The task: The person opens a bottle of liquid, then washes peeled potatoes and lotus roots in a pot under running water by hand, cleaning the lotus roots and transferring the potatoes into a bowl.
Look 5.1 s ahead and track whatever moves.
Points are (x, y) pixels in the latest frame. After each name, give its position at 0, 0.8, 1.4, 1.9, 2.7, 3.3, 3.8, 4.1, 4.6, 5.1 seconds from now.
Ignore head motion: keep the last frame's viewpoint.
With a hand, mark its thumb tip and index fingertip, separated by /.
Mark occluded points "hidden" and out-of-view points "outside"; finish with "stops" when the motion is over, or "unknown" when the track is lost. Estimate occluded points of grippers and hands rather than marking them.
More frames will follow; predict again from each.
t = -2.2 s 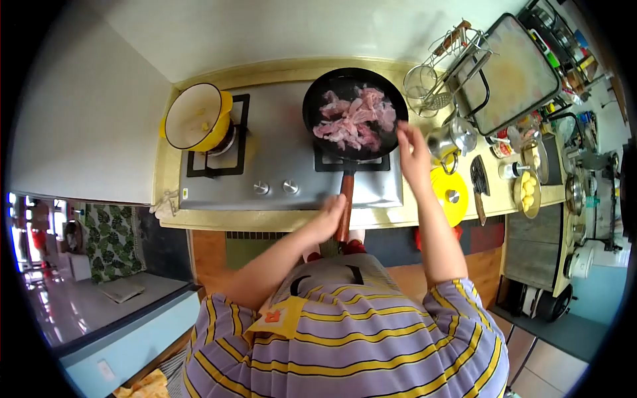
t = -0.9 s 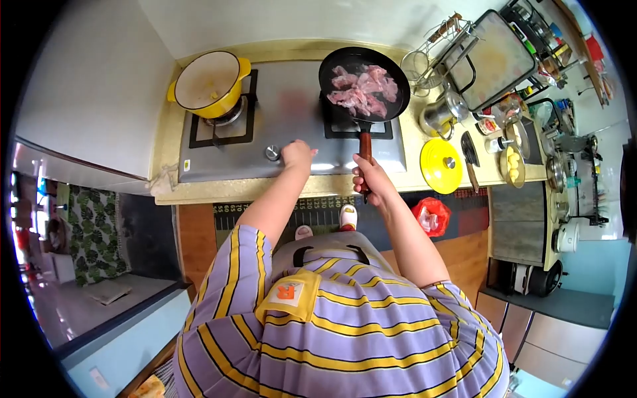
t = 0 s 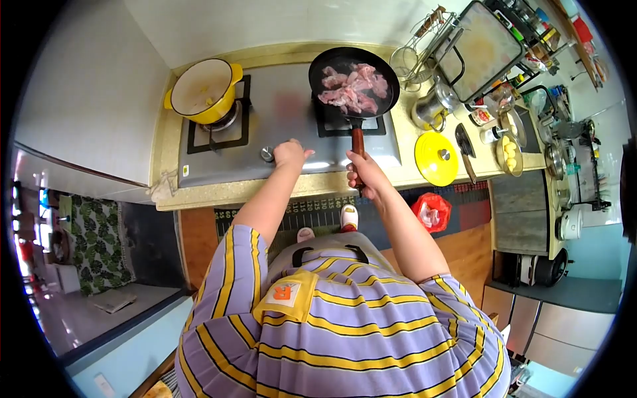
steel oil kettle: (435, 106) (435, 106) (435, 106) (435, 106) (441, 103) (455, 95) (458, 91) stops
translucent plastic jug: hidden hidden hidden hidden (486, 79) (486, 79) (486, 79) (486, 76) (482, 80) (512, 90)
yellow bottle cap: hidden hidden hidden hidden (497, 63) (497, 63) (497, 63) (497, 63) (494, 70) (526, 80)
left hand: (314, 151)/(289, 146) (375, 154)/(374, 156) (375, 156)/(375, 159) (407, 150)/(403, 146) (451, 123)/(443, 124) (458, 114)/(454, 114) (491, 133)/(489, 122) (498, 133)/(501, 117) (502, 121)/(505, 115) (512, 116)/(513, 100)
right hand: (348, 153)/(351, 155) (372, 152)/(372, 157) (372, 154)/(369, 157) (429, 162)/(429, 154) (482, 146)/(479, 141) (490, 140)/(489, 139) (509, 112)/(507, 106) (494, 76)/(494, 73) (491, 76)/(488, 75) (523, 91)/(520, 88)

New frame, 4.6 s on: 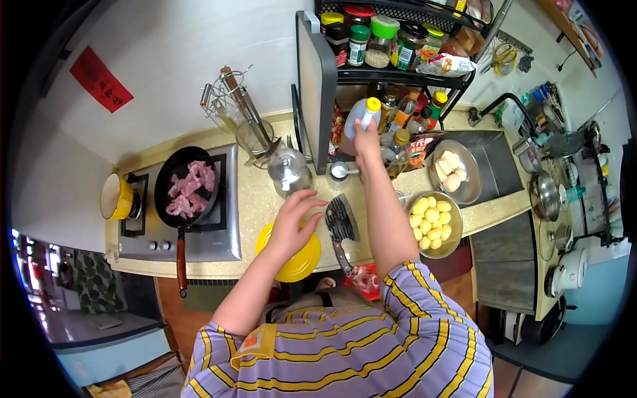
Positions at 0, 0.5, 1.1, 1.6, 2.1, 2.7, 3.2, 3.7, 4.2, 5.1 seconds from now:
translucent plastic jug: (360, 126) (363, 145) (283, 208) (233, 281) (182, 294) (147, 283) (121, 262) (128, 242) (143, 222) (123, 235)
yellow bottle cap: (373, 104) (383, 116) (269, 189) (218, 272) (156, 291) (112, 275) (104, 213) (184, 201) (196, 210) (169, 214)
left hand: (318, 216)/(323, 204) (337, 204)/(330, 176) (288, 251)/(274, 229) (228, 289)/(217, 285) (166, 298)/(161, 287) (123, 280)/(124, 272) (91, 248)/(98, 253) (127, 226)/(126, 219) (149, 204)/(147, 198) (117, 216)/(117, 212)
right hand: (357, 120)/(361, 117) (360, 148)/(360, 141) (261, 260)/(258, 233) (207, 276)/(214, 245) (154, 302)/(151, 290) (112, 288)/(110, 272) (96, 229)/(91, 219) (172, 211)/(172, 199) (187, 216)/(187, 205) (165, 226)/(163, 209)

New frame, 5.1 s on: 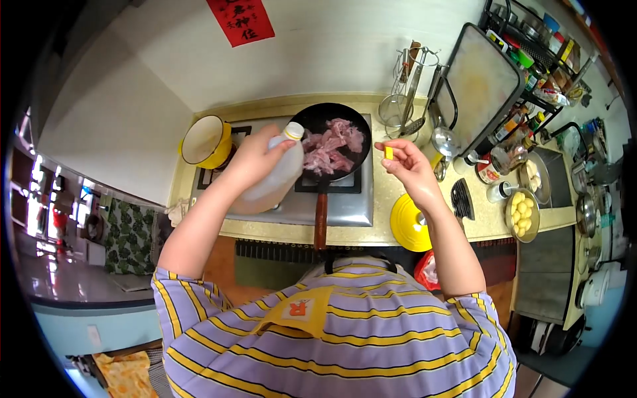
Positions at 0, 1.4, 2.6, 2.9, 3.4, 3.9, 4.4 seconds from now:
translucent plastic jug: (267, 174) (581, 218) (568, 204) (558, 217) (545, 209) (522, 195) (514, 184)
yellow bottle cap: (388, 152) hidden (555, 176) (558, 207) (539, 204) (519, 185) (507, 167)
left hand: (292, 142)/(280, 140) (509, 230)/(506, 217) (540, 180)/(539, 161) (464, 205)/(461, 195) (461, 245)/(466, 244) (472, 237)/(484, 232) (469, 243)/(481, 236)
right hand: (385, 163)/(384, 144) (519, 225)/(529, 219) (553, 200)/(560, 181) (553, 222)/(562, 208) (533, 216)/(542, 206) (512, 194)/(521, 188) (499, 180)/(504, 177)

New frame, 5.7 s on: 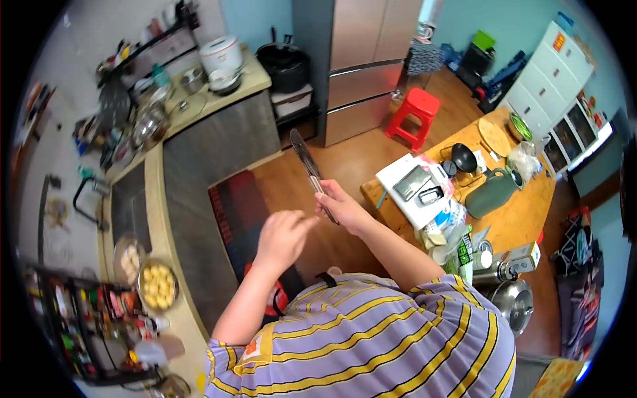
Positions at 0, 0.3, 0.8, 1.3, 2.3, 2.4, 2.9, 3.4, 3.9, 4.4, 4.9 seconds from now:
cleaver with patterned blade: (308, 164) (358, 112) (389, 80) (448, 97) (498, 146) (498, 146) (498, 146) (498, 146) hidden hidden hidden
left hand: (304, 230)/(313, 220) (313, 143)/(315, 135) (343, 77)/(347, 75) (414, 72)/(418, 72) (485, 116)/(493, 120) (480, 120)/(487, 126) (477, 103)/(480, 106) (336, 137)/(330, 149) (240, 114)/(219, 120) (156, 226)/(160, 231) (143, 255)/(149, 261)
right hand: (317, 194)/(316, 187) (357, 140)/(358, 136) (375, 91)/(381, 93) (433, 96)/(439, 101) (490, 129)/(494, 136) (486, 128)/(490, 134) (472, 108)/(475, 112) (350, 33)/(350, 46) (213, 140)/(222, 164) (162, 157)/(161, 164) (121, 177)/(120, 181)

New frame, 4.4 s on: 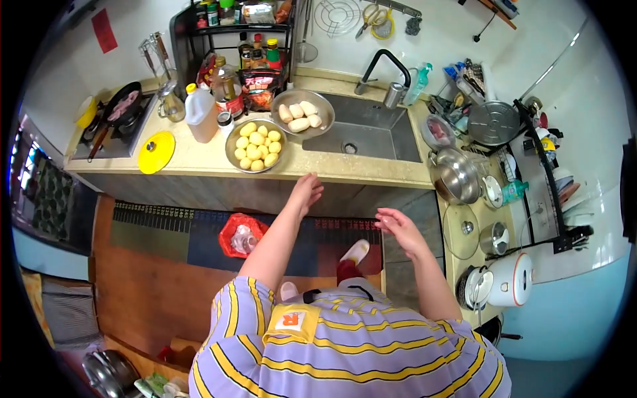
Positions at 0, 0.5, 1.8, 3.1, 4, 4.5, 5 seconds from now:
steel bowl of lotus roots: (303, 113) (298, 118) (369, 117) (375, 121) (378, 122) (377, 122) (371, 121)
peeled lotus root piece: hidden (307, 108) (379, 123) stops
left hand: (314, 174)/(312, 174) (307, 135)/(301, 139) (358, 135)/(355, 140) (365, 135)/(355, 137) (367, 136)/(355, 134) (365, 136)/(354, 135) (359, 134)/(351, 135)
right hand: (385, 216)/(379, 210) (403, 129)/(400, 127) (378, 91)/(373, 84) (376, 125)/(378, 115) stops

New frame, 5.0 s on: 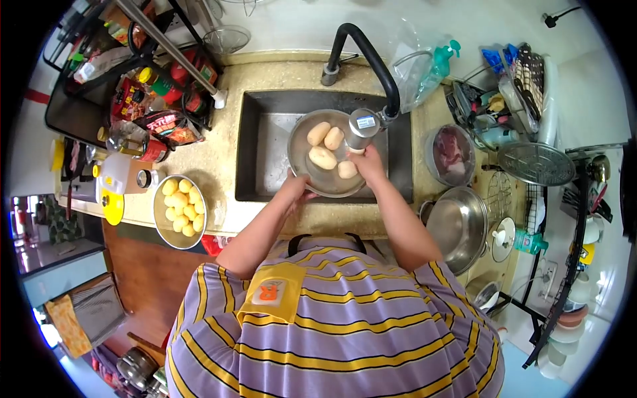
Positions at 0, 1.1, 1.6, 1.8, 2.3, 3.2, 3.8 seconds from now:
steel bowl of lotus roots: (331, 153) (309, 162) (358, 190) (366, 194) (364, 205) (254, 207) (245, 205)
peeled lotus root piece: (356, 148) (343, 160) (384, 193) (390, 204) (373, 204) (265, 204) (254, 202)
two-handled steel pot: (458, 229) (458, 229) (458, 229) (458, 229) (448, 226) (368, 176) (343, 164)
left hand: (309, 178)/(303, 170) (290, 194)/(292, 189) (321, 205)/(324, 209) (328, 209)/(330, 212) (337, 235)/(341, 231) (241, 247)/(246, 241) (236, 251)/(241, 242)
right hand: (346, 154)/(352, 138) (335, 166)/(342, 151) (372, 200)/(385, 182) (382, 212)/(396, 190) (479, 242)/(489, 239) (419, 193)/(419, 186) (394, 172)/(396, 163)

